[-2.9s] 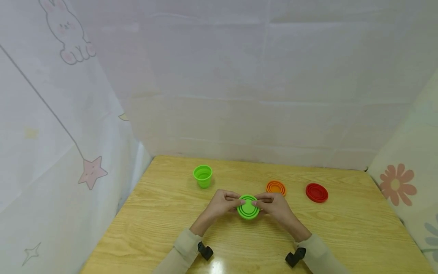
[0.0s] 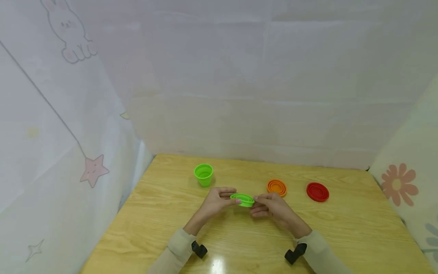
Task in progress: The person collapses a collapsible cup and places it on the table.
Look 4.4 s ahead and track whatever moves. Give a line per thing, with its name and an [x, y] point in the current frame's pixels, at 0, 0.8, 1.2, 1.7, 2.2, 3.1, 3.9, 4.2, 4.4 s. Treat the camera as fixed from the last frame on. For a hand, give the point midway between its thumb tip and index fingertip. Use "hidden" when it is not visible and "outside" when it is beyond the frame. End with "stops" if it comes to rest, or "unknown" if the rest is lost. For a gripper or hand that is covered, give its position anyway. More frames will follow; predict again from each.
green collapsible cup: [242, 200] [245, 199] [244, 199] [242, 192] [241, 186] stops
left hand: [233, 195] [232, 197] [230, 195] [230, 189] [228, 184] [228, 180] [218, 179] [203, 171] [196, 167]
right hand: [246, 201] [247, 199] [247, 197] [246, 191] [242, 185] [242, 185] [235, 173] [220, 173] [213, 172]

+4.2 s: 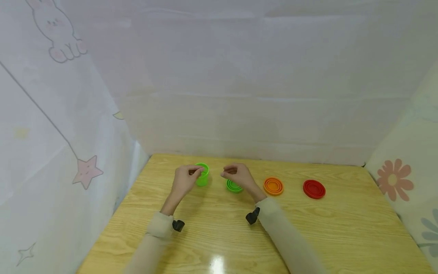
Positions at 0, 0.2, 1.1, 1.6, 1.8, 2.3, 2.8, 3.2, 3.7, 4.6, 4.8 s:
green collapsible cup: [201, 174] [201, 174] [200, 174] [201, 174] [203, 174] [216, 180] [237, 194] [247, 199] [246, 204] stops
left hand: [199, 170] [192, 166] [189, 172] [192, 173] [194, 174] [208, 180] [228, 193] [238, 195] [237, 196] [235, 194] [234, 194]
right hand: [216, 172] [210, 171] [195, 176] [196, 175] [198, 175] [211, 182] [232, 195] [243, 200] [246, 196] [246, 201] [244, 201]

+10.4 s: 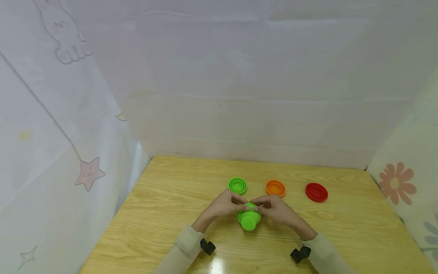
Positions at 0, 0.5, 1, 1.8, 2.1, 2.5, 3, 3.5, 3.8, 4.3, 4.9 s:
green collapsible cup: [249, 217] [249, 206] [251, 206] [251, 211] [251, 211] [250, 209] [250, 208] [248, 207] [248, 205] [251, 208] [250, 210]
left hand: [244, 207] [238, 200] [239, 201] [244, 200] [244, 201] [243, 200] [241, 199] [240, 199] [238, 198] [240, 200] [241, 202]
right hand: [246, 205] [253, 200] [253, 201] [250, 200] [248, 202] [248, 201] [250, 201] [248, 201] [249, 200] [250, 203] [249, 205]

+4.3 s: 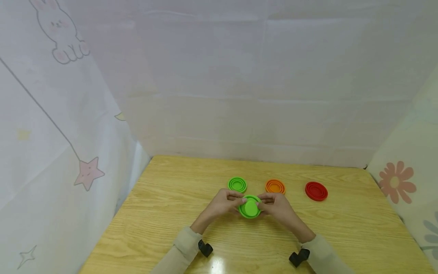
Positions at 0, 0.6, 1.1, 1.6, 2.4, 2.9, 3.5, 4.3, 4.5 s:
green collapsible cup: [250, 207] [250, 209] [247, 204] [249, 205] [250, 212] [248, 204] [248, 196] [251, 205] [251, 201]

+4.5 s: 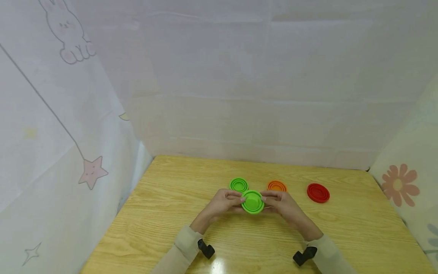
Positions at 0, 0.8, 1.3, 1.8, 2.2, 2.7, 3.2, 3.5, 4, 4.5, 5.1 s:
green collapsible cup: [253, 202] [253, 206] [252, 210] [249, 211] [248, 210] [249, 209] [248, 207] [248, 206] [249, 205] [249, 203] [247, 200]
right hand: [254, 197] [253, 201] [250, 204] [247, 206] [247, 205] [249, 203] stops

